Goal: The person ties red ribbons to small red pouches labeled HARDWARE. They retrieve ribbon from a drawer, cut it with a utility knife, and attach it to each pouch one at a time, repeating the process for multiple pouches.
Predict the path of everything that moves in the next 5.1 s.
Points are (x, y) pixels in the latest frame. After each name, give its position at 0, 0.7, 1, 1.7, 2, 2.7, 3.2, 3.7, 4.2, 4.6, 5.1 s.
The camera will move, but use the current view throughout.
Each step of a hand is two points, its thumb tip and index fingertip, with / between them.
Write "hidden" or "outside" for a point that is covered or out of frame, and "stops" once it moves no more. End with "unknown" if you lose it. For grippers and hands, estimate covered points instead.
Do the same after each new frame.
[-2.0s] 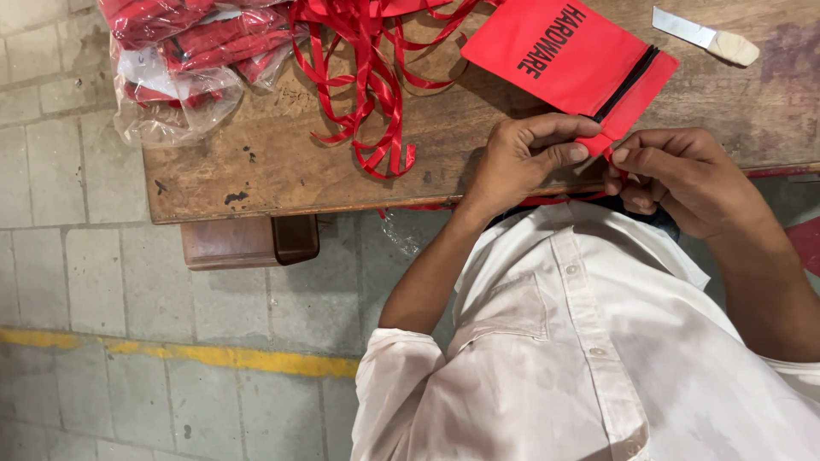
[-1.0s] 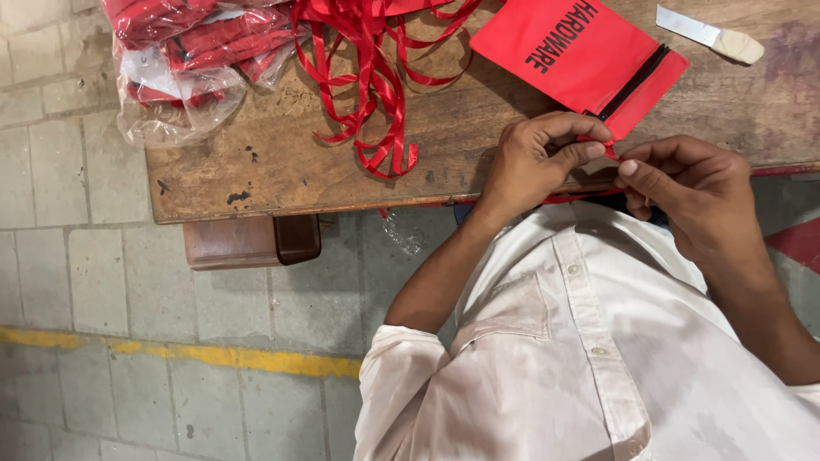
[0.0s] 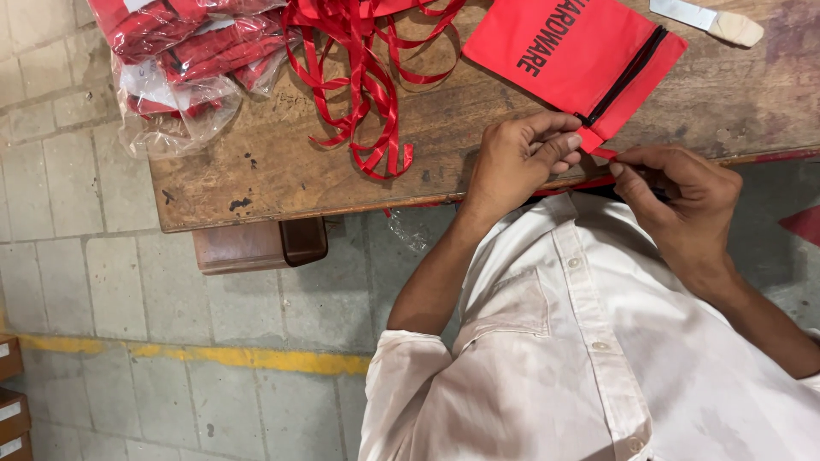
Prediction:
red HARDWARE zipper pouch: (574, 58) (578, 56) (579, 57) (581, 55) (583, 54) (590, 47) (593, 49) (585, 53) stops
left hand: (571, 137)/(578, 122) (575, 137)/(580, 124) (573, 137)/(580, 123) (577, 133)/(582, 123) (583, 154)/(587, 132) (591, 154)/(617, 123) (588, 145)/(605, 125) (580, 147)/(600, 127) (582, 148)/(599, 125) (579, 149)/(599, 126) (580, 155)/(598, 124)

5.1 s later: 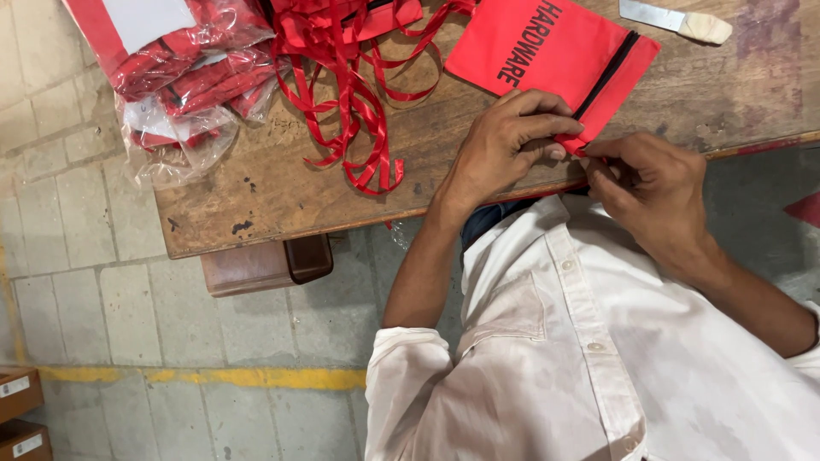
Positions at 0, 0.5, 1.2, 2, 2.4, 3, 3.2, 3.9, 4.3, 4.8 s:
red HARDWARE zipper pouch: (556, 58) (549, 57) (541, 59) (541, 64) (541, 64) (543, 63) (543, 64) (552, 67) (552, 60) (549, 52)
long red satin ribbon: (577, 150) (569, 145) (578, 141) (574, 167) (569, 167) (565, 170) (581, 145) (578, 141) (571, 137) (562, 132)
left hand: (565, 156)/(578, 125) (550, 154)/(569, 107) (554, 138)/(556, 116) (557, 141)/(559, 119) (557, 142)/(561, 118) (559, 143)/(563, 123) (561, 141)/(562, 121) (556, 142)/(562, 124) (555, 132)/(553, 118) (550, 135)/(543, 117)
right hand: (594, 165)/(592, 150) (582, 150)/(579, 133) (586, 138)/(587, 135) (581, 148)/(591, 138) (579, 146)/(589, 119) (568, 155)/(583, 119) (576, 159)/(586, 126) (592, 152)/(596, 145) (575, 156)/(590, 121) (563, 150)/(575, 119)

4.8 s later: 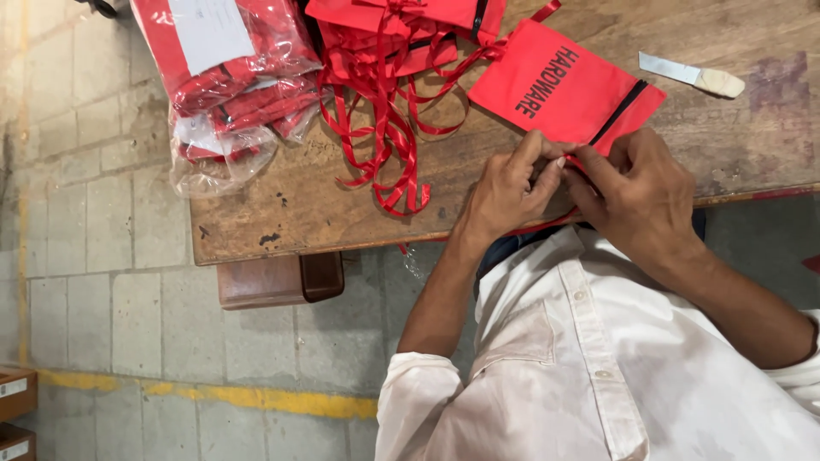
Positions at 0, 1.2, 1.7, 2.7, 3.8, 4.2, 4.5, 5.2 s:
red HARDWARE zipper pouch: (564, 92) (550, 66) (538, 51) (513, 95) (518, 129) (530, 131) (544, 135) (556, 126)
long red satin ribbon: (571, 161) (554, 169) (530, 149) (486, 142) (465, 174) (464, 142) (466, 144) (470, 137)
left hand: (561, 164)/(555, 147) (549, 184)/(545, 171) (518, 168)/(527, 166) (477, 156)/(482, 137) (477, 163)/(465, 149) (465, 158)/(454, 137) (466, 155)/(456, 139) (470, 151)/(460, 136)
right hand: (572, 177)/(584, 151) (567, 136)/(567, 122) (549, 125)/(546, 110) (511, 162)/(509, 152) (474, 146)/(464, 140) (475, 128)/(467, 133) (472, 133)/(467, 127) (479, 130)/(467, 124)

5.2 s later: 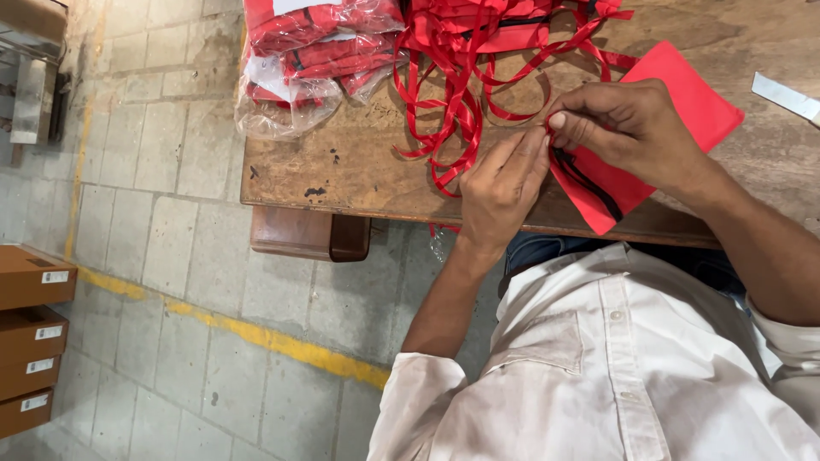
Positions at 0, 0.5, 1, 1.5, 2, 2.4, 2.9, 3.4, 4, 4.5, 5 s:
red HARDWARE zipper pouch: (647, 134) (631, 162) (652, 119) (658, 117) (664, 105) (658, 106) (666, 116) (663, 130) (628, 183) (664, 130) (657, 147)
long red satin ribbon: (548, 128) (550, 131) (555, 137) (550, 144) (562, 133) (561, 133) (555, 139) (460, 238) (565, 154) (560, 145) (566, 158)
left hand: (543, 144)/(538, 126) (543, 146)/(545, 120) (549, 140)/(544, 126) (537, 147)/(549, 142) (548, 143)/(559, 131) (545, 142)/(558, 135) (535, 148)/(551, 150) (551, 165)/(556, 147) (580, 157)/(568, 147) (559, 155)/(552, 141) (559, 154)/(553, 137)
right hand: (560, 122)/(547, 114) (557, 117)/(556, 138) (552, 149)/(556, 144) (569, 145)/(569, 116) (572, 135)/(577, 123) (571, 129)/(575, 126) (607, 109)/(602, 110) (580, 154)/(552, 143) (594, 118)/(588, 130) (567, 132)/(562, 134) (575, 141)/(564, 151)

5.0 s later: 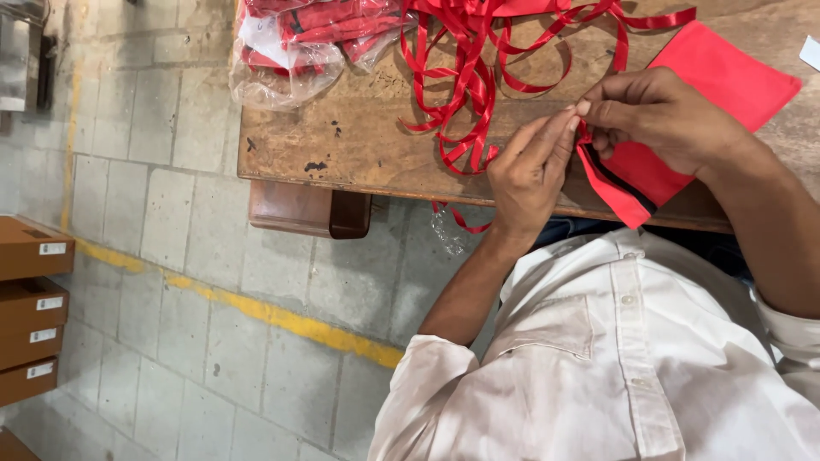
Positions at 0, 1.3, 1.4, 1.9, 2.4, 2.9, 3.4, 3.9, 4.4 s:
red HARDWARE zipper pouch: (685, 115) (670, 92) (666, 90) (707, 104) (702, 142) (691, 171) (678, 170) (660, 164) (663, 160)
long red satin ribbon: (582, 128) (555, 116) (566, 107) (572, 137) (585, 123) (589, 127) (578, 123) (575, 119) (580, 117)
left hand: (575, 124)/(570, 104) (539, 125)/(559, 120) (554, 116)/(574, 103) (590, 140)/(587, 125) (582, 134)/(578, 115) (593, 140)/(591, 122) (575, 125)/(577, 119) (560, 121)/(572, 117) (568, 127)/(580, 115)
right hand: (592, 109)/(579, 120) (613, 119)/(602, 117) (593, 149)/(580, 143) (608, 112)/(594, 108) (590, 105)/(586, 104) (593, 113)/(586, 125) (599, 131)/(597, 99) (591, 129)/(589, 112) (589, 121)/(597, 115)

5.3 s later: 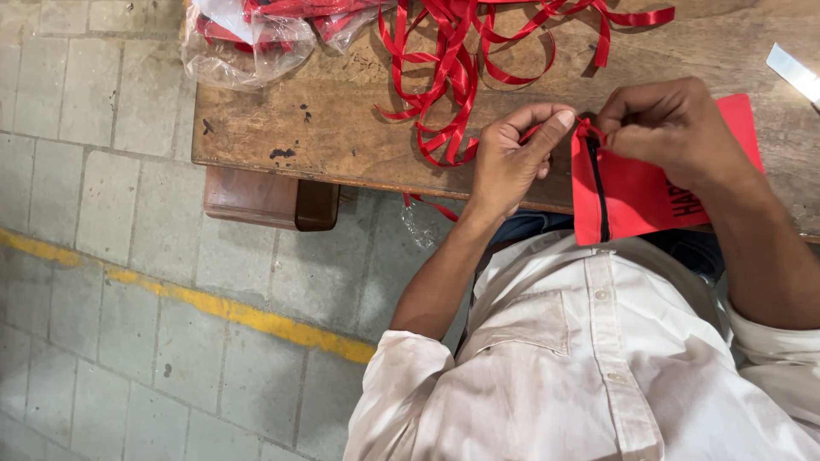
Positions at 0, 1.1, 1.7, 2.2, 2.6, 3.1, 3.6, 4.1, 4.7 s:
red HARDWARE zipper pouch: (660, 177) outside hidden hidden hidden hidden hidden hidden hidden
long red satin ribbon: (579, 127) (591, 113) (575, 177) (588, 187) (569, 211) (590, 204) (605, 208) (629, 244) (662, 239)
knife with taped handle: (797, 73) (797, 73) (790, 141) (720, 165) (753, 185) (795, 178) (782, 163) (674, 217) (656, 268)
left hand: (566, 121)/(573, 115) (584, 142)/(576, 127) (564, 211)/(561, 197) (582, 218)/(581, 209) (558, 245)/(556, 225) (591, 255)/(597, 236) (576, 295)/(573, 277) (619, 292)/(629, 287) (637, 271)/(643, 201)
right hand: (616, 139)/(608, 142) outside (758, 122)/(765, 120) (671, 229)/(695, 171) (689, 213)/(703, 206) (791, 184)/(796, 176) (797, 192)/(802, 182) (688, 239)/(698, 208) (685, 283)/(696, 266)

